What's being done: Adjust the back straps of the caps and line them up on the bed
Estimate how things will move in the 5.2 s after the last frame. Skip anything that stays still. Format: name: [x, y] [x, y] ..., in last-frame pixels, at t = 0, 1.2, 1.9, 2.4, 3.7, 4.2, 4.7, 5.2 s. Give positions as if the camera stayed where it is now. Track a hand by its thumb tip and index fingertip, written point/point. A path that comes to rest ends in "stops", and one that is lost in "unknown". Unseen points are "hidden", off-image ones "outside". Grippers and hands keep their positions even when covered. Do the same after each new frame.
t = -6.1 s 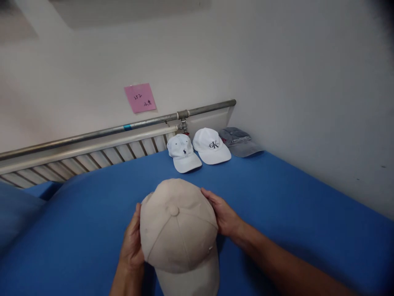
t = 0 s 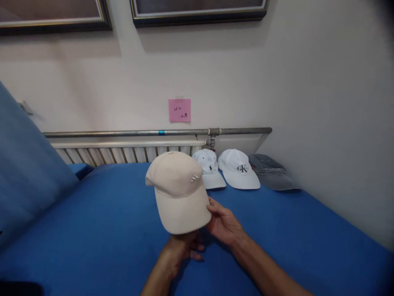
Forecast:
beige baseball cap: [179, 189] [181, 171] stops
dark navy baseball cap: [22, 289] hidden hidden hidden outside [165, 218] [228, 263] [232, 256]
left hand: [201, 231]/[200, 234] [204, 236]/[205, 239] [206, 236]/[205, 241] [206, 236]/[205, 240] outside [107, 234]/[112, 224] [177, 208]/[180, 210] [220, 288]/[218, 258]
right hand: [206, 207]/[200, 194] [185, 197]/[181, 190] [182, 187]/[176, 184] [190, 201]/[184, 193] [203, 230]/[198, 229] [215, 231]/[209, 223] [238, 227]/[229, 215] [232, 224]/[228, 216]

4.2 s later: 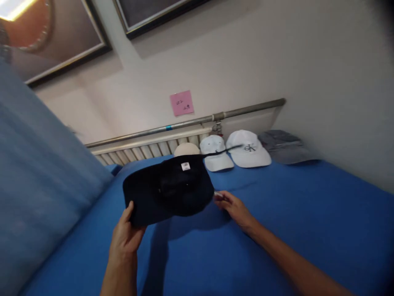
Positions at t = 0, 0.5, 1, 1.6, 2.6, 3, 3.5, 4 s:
dark navy baseball cap: [171, 189] [218, 219] [219, 214] [214, 209] [209, 212] stops
left hand: [135, 203]/[137, 197] [186, 187]/[188, 188] [216, 234]/[217, 218] [211, 218]/[211, 219] [203, 208]/[204, 206] [205, 207]/[204, 203] [202, 202]/[202, 202] [204, 203]/[203, 204]
right hand: [217, 200]/[213, 196] [234, 195]/[229, 187] [234, 195]/[231, 189] [229, 216]/[222, 218] [229, 215]/[228, 211] [235, 194]/[236, 196] [229, 194]/[225, 197] [219, 207]/[215, 208]

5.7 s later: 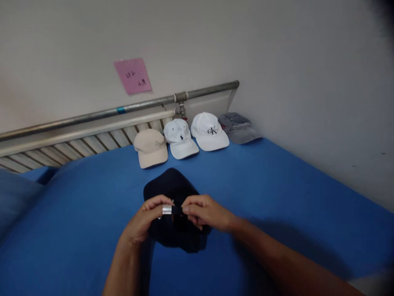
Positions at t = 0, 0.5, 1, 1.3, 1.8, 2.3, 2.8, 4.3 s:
left hand: [172, 207]/[173, 207] [173, 206]/[174, 205] [175, 207]/[176, 206] [175, 207]/[176, 205] [175, 206]/[174, 205] [172, 208]/[171, 205] [175, 209]/[174, 207] [177, 216]/[174, 211]
right hand: [184, 212]/[187, 218] [183, 212]/[180, 212] [181, 225]/[181, 222] [187, 226]/[183, 216] [186, 205]/[184, 199] [183, 209]/[184, 208] [183, 213]/[184, 214] [184, 211]/[184, 213]

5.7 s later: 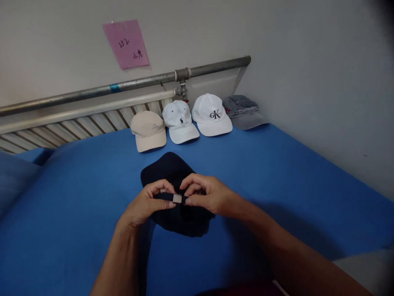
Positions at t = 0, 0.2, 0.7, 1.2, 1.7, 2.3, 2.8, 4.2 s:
left hand: [177, 203]/[173, 196] [176, 202]/[173, 195] [176, 203]/[173, 197] [179, 204]/[175, 197] [171, 196]/[166, 203] [176, 203]/[171, 210] [170, 213]/[174, 204] [172, 201]/[179, 190]
right hand: [185, 202]/[181, 191] [186, 202]/[181, 190] [188, 201]/[183, 193] [185, 201]/[183, 194] [185, 199]/[184, 192] [177, 209]/[186, 215] [179, 210]/[171, 205] [179, 197]/[178, 195]

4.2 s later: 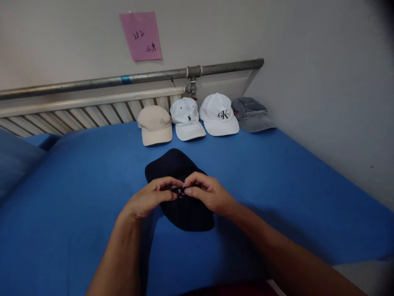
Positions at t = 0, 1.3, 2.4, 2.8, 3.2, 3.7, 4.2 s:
left hand: [178, 194]/[185, 185] [183, 184]/[181, 174] [181, 183]/[178, 173] [183, 183]/[180, 173] [184, 185]/[182, 175] [185, 187]/[183, 177] [186, 194]/[186, 190]
right hand: [186, 190]/[185, 188] [190, 186]/[187, 190] [191, 185]/[187, 184] [192, 188]/[186, 178] [188, 191]/[184, 180] [188, 194]/[186, 188] [193, 189]/[192, 189]

